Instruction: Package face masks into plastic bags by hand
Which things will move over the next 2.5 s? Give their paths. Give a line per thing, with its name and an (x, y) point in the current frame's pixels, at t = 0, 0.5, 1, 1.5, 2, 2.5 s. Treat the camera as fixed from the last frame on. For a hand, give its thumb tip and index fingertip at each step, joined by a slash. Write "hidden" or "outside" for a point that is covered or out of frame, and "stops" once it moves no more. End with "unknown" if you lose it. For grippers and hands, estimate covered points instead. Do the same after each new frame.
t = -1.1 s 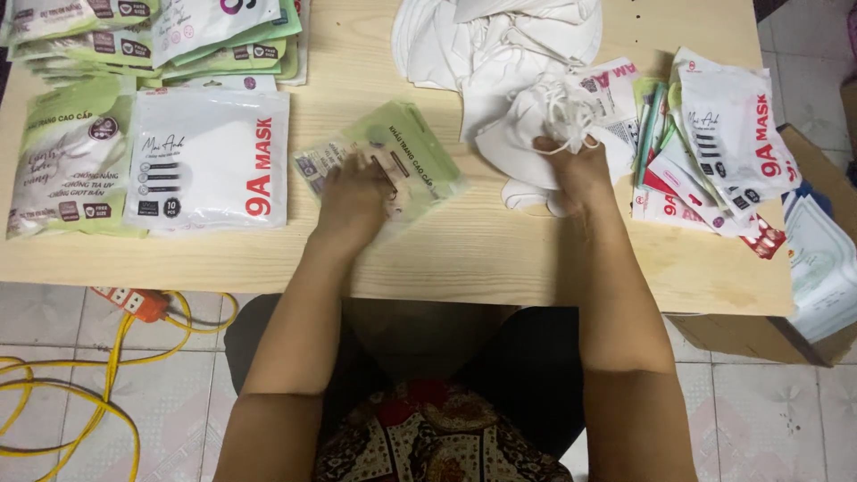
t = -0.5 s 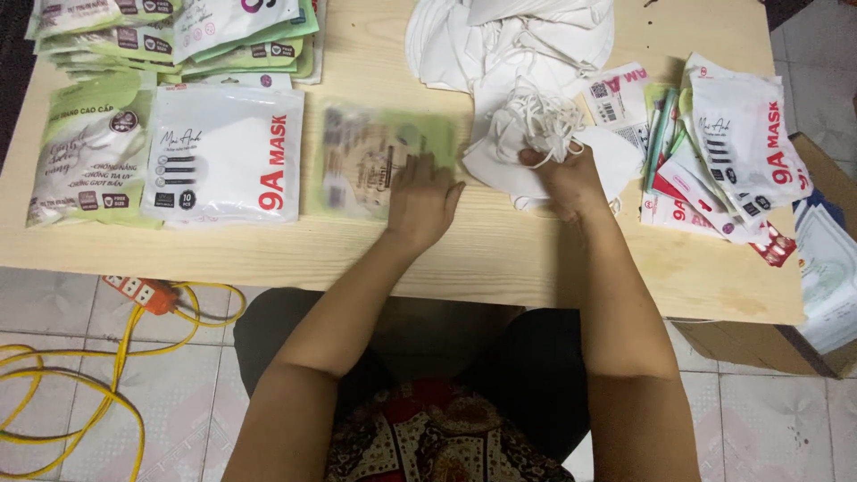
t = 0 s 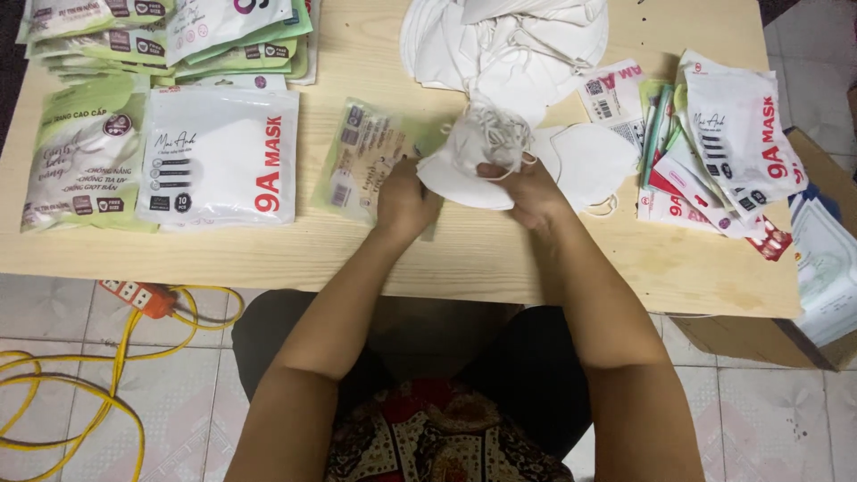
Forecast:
green plastic mask bag: (388, 162) (392, 162) (411, 158) (429, 174) (457, 222) (459, 139)
bunch of white face masks: (475, 161) (468, 174) (468, 179) (413, 186) (444, 239) (445, 177)
left hand: (438, 186)/(426, 171) (429, 168)/(427, 166) (447, 177)/(443, 166) (476, 200)/(475, 172) (460, 209)/(435, 150) (395, 140)/(391, 142)
right hand: (472, 167)/(477, 148) (459, 190)/(467, 178) (454, 178)/(464, 173) (459, 191)/(461, 171) (480, 172)/(489, 148) (549, 126)/(596, 79)

